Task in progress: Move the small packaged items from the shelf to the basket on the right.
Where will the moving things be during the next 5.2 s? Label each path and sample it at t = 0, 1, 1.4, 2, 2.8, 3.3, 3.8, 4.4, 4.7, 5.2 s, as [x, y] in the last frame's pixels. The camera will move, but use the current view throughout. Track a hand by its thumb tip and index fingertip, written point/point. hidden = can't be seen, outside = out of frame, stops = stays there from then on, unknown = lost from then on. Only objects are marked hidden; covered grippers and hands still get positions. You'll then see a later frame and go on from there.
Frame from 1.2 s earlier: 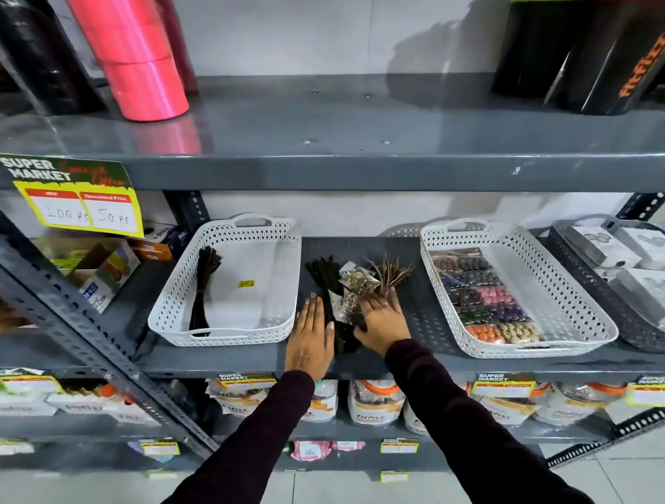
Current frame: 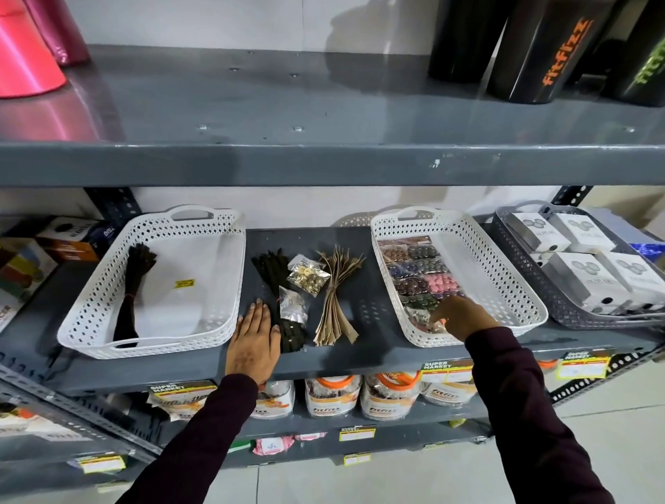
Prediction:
clear packet of blue stones: [293, 304] [286, 298] [306, 304] [331, 274] [453, 321] [458, 321] stops
clear packet of gold beads: [309, 277] [309, 277] [309, 277] [309, 277] [309, 277] [306, 277] [353, 285] [411, 295] stops
right hand: [455, 318]/[434, 318] [271, 301]/[296, 299] [314, 295]/[306, 291] [351, 272]/[342, 268] [468, 323]/[460, 315] [312, 285]/[315, 270] [325, 268]/[319, 262] [429, 302]/[405, 295] [414, 304]/[396, 281] [358, 259]/[357, 257]

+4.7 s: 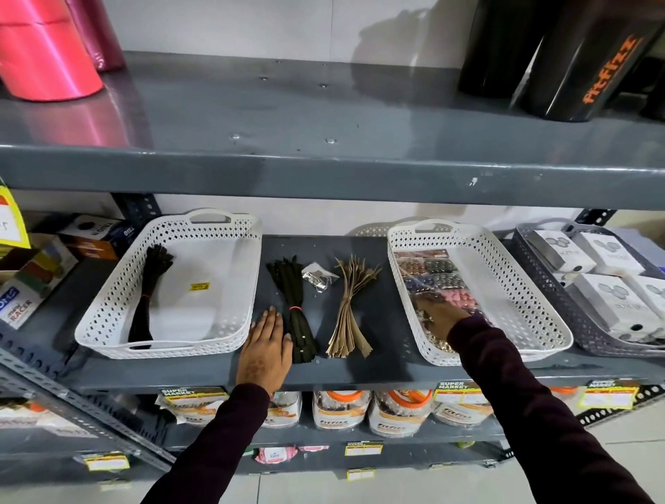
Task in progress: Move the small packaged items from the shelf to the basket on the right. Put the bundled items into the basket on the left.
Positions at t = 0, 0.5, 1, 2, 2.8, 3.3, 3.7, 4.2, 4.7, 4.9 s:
clear packet of silver trinkets: [319, 276] [319, 276] [313, 271] [455, 287] [458, 314] [468, 317] stops
bundle of tan zippers: [348, 306] [348, 306] [348, 306] [348, 306] [348, 306] [345, 309] [325, 285] [193, 268] [182, 292] [182, 292]
left hand: [287, 334]/[278, 313] [287, 333]/[279, 315] [285, 333]/[276, 312] [286, 334]/[277, 314] [285, 336]/[277, 313] [283, 337]/[276, 312] [229, 320]/[227, 299] [140, 325]/[130, 313] [132, 331]/[128, 324] [130, 333]/[127, 327]
right hand: [430, 319]/[412, 295] [375, 270]/[374, 269] [323, 275]/[328, 265] [473, 295]/[458, 284] [459, 307]/[458, 299] [337, 294]/[356, 298] [327, 259]/[337, 261] [199, 245]/[208, 242] [203, 267]/[213, 252] [276, 289]/[291, 275]

